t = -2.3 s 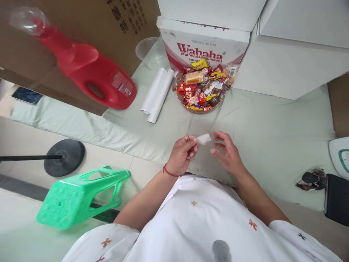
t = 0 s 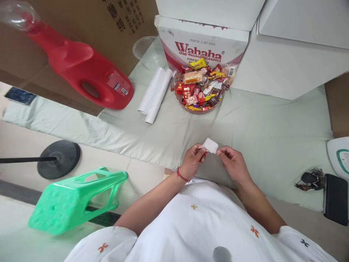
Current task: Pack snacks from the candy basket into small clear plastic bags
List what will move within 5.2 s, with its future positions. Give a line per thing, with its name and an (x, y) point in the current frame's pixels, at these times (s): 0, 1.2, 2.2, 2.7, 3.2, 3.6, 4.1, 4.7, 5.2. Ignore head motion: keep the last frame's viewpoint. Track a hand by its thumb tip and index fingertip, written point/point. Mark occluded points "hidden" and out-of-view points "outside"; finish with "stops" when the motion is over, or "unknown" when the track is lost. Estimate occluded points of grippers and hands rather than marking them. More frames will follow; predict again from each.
small clear plastic bag: (210, 146) (209, 146) (215, 153) (212, 151) (210, 148) (210, 147) (208, 147) (210, 139) (212, 145)
left hand: (208, 147)/(204, 151) (209, 149)/(205, 153) (208, 153)/(205, 154) (206, 151)/(202, 152) (199, 147)/(198, 149) (195, 145)/(193, 149) (195, 146)/(192, 150) (207, 155)/(207, 157) (191, 143)/(192, 144)
right hand: (217, 151)/(219, 155) (214, 156)/(208, 153) (222, 147)/(222, 153) (219, 150)/(219, 150) (230, 151)/(233, 148) (229, 146)/(230, 149) (224, 146)/(229, 141) (214, 144)/(212, 150) (221, 148)/(221, 152)

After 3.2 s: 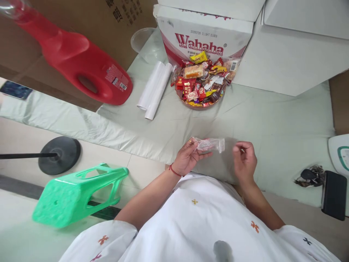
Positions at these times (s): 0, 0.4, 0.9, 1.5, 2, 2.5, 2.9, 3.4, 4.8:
small clear plastic bag: (210, 145) (210, 143) (208, 144) (210, 135) (212, 142) (216, 135) (218, 140) (217, 143) (227, 145)
left hand: (199, 143)/(198, 145) (195, 141)/(193, 145) (195, 142)/(192, 146) (207, 152)/(207, 153) (191, 139)/(192, 140) (210, 132)/(208, 138) (218, 143)/(216, 149) (202, 139)/(201, 143) (218, 148)/(215, 153)
right hand: (230, 147)/(233, 144) (229, 143)/(230, 145) (224, 143)/(229, 137) (214, 140)/(212, 146) (221, 145)/(221, 148) (225, 149)/(225, 153) (222, 138)/(223, 134) (228, 129)/(227, 138) (240, 133)/(238, 139)

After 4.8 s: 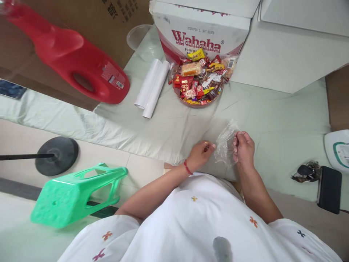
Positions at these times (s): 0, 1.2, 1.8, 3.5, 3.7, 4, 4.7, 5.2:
small clear plastic bag: (225, 143) (223, 146) (208, 149) (235, 127) (240, 128) (204, 134) (209, 150) (206, 155)
left hand: (217, 146)/(214, 151) (215, 132)/(216, 134) (181, 134)/(182, 141) (247, 128)/(232, 117) (246, 137)/(235, 128) (186, 123)/(182, 128) (184, 135)/(182, 142) (183, 144)/(184, 148)
right hand: (238, 131)/(236, 136) (243, 133)/(238, 137) (233, 140)/(229, 147) (213, 130)/(215, 134) (221, 126)/(217, 136) (220, 130)/(221, 137) (243, 135)/(239, 138) (210, 153)/(203, 147)

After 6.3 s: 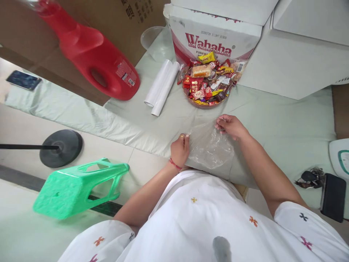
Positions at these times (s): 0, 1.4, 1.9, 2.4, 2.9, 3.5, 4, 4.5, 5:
small clear plastic bag: (210, 144) (214, 141) (215, 144) (218, 144) (217, 142) (215, 143) (214, 145) (213, 142) (214, 142)
left hand: (188, 135)/(187, 143) (191, 122)/(190, 127) (191, 120)/(190, 126) (196, 120)/(195, 122) (199, 127)/(200, 129) (210, 136)/(202, 123) (212, 145)/(203, 127) (211, 144)/(199, 126) (210, 142)/(199, 126)
right hand: (215, 121)/(218, 123) (202, 160)/(199, 157) (205, 165)/(200, 165) (198, 170)/(197, 169) (198, 165)/(196, 165) (231, 126)/(227, 126) (215, 129)/(219, 127) (233, 110)/(237, 112) (232, 156)/(235, 158)

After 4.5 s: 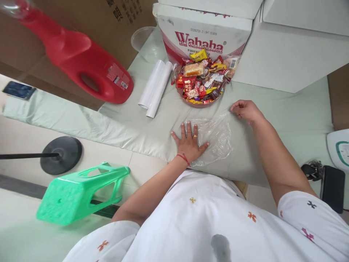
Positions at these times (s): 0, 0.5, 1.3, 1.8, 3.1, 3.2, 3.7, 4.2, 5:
right hand: (229, 107)/(232, 110) (230, 154)/(232, 156) (232, 151)/(237, 153) (233, 154)/(235, 154) (238, 152)/(240, 155) (236, 152)/(240, 151) (234, 154)/(235, 156) (235, 153)/(242, 159) (236, 155)/(237, 154)

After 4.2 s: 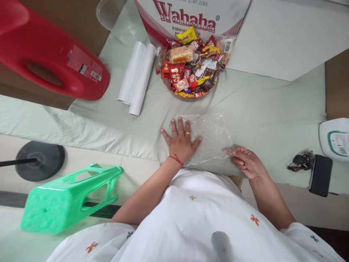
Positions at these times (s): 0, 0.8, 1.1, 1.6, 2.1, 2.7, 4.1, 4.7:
right hand: (232, 151)/(238, 155) (232, 153)/(233, 150) (228, 152)/(232, 148) (232, 150)/(235, 150) (230, 153)/(229, 148) (233, 150)/(238, 149) (219, 107)/(223, 109) (186, 64)/(183, 50)

